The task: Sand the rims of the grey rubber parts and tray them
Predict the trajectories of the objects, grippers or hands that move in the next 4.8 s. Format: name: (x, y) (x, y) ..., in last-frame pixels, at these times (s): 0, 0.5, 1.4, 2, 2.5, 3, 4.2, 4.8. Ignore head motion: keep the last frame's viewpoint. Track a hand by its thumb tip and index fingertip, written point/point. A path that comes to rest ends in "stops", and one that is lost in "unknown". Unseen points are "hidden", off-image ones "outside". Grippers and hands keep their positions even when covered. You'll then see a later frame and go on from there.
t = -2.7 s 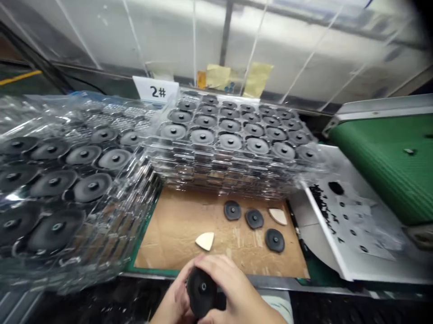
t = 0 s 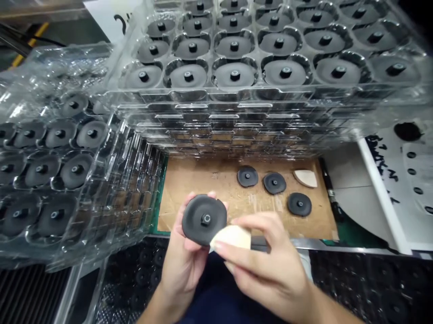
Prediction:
grey oval rubber part: (204, 220) (210, 216) (203, 206) (208, 205) (216, 205) (217, 208) (240, 250) (217, 211)
cream wedge-shaped sanding pad: (232, 239) (233, 233) (247, 195) (240, 212) (252, 206) (210, 218) (219, 215) (215, 217)
left hand: (212, 229)/(194, 195) (222, 233)/(194, 197) (208, 214)/(190, 187) (207, 214)/(200, 188) (208, 214)/(208, 186) (223, 217)/(220, 196) (230, 233)/(242, 219) (199, 216)/(213, 195)
right hand: (235, 233)/(217, 227) (239, 234)/(223, 223) (249, 207)/(236, 194) (245, 216)/(234, 206) (250, 204)/(246, 196) (225, 219)/(210, 217) (237, 214)/(217, 226) (242, 220)/(236, 211)

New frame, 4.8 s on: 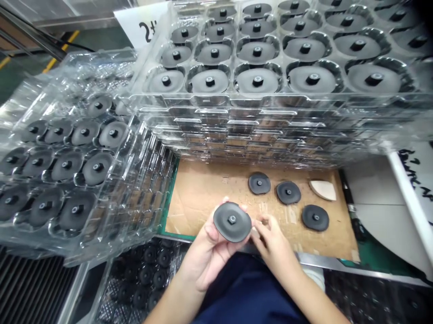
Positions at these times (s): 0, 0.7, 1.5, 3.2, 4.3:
grey oval rubber part: (232, 221) (231, 220) (244, 242) hidden (231, 234)
cream wedge-shaped sanding pad: (234, 230) (229, 233) hidden (240, 200) (251, 253)
left hand: (214, 225)/(227, 203) (233, 234)/(229, 206) (234, 236)/(246, 216) unknown
right hand: (252, 230)/(247, 220) (245, 237)/(226, 217) (250, 223)/(228, 224) (252, 210)/(228, 212) (255, 252)/(236, 248)

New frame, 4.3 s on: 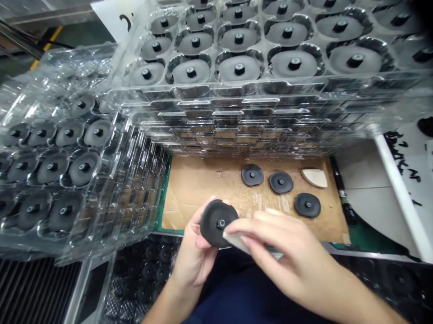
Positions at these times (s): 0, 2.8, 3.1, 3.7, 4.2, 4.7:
grey oval rubber part: (219, 224) hidden (218, 214) (216, 225) (219, 226) (226, 227)
cream wedge-shaped sanding pad: (237, 240) (206, 222) (208, 235) (254, 194) (252, 215) (228, 228)
right hand: (240, 239)/(222, 237) (223, 239)/(203, 228) (226, 234)/(207, 226) (256, 192)/(246, 185) (245, 215)/(238, 210) (261, 228)/(240, 219)

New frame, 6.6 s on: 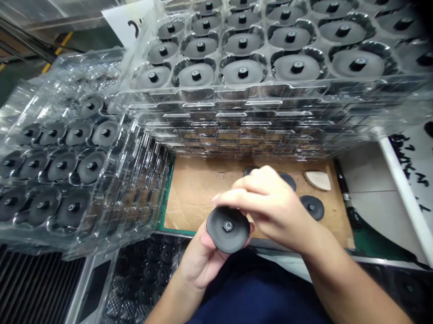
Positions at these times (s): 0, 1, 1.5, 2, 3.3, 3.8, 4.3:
cream wedge-shaped sanding pad: (219, 199) (197, 238) (245, 193) (231, 219) hidden hidden (230, 194)
left hand: (213, 239)/(234, 212) (221, 230)/(225, 208) (213, 242)/(226, 204) (224, 233)/(227, 200) (208, 243)/(227, 207) unknown
right hand: (233, 207)/(217, 210) (233, 234)/(208, 241) (252, 193)/(235, 191) (248, 219)/(232, 202) (253, 219)/(245, 216) (237, 224)/(217, 232) (242, 196)/(222, 200)

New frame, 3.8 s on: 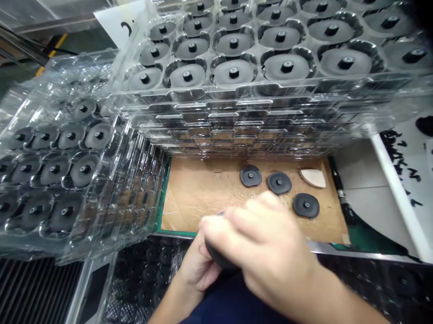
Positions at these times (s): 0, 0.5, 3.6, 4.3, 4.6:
grey oval rubber part: (218, 228) (217, 224) (202, 220) (203, 208) (205, 215)
cream wedge-shaped sanding pad: hidden (226, 195) (243, 219) stops
right hand: (228, 224)/(209, 233) (234, 196)/(214, 201) unknown

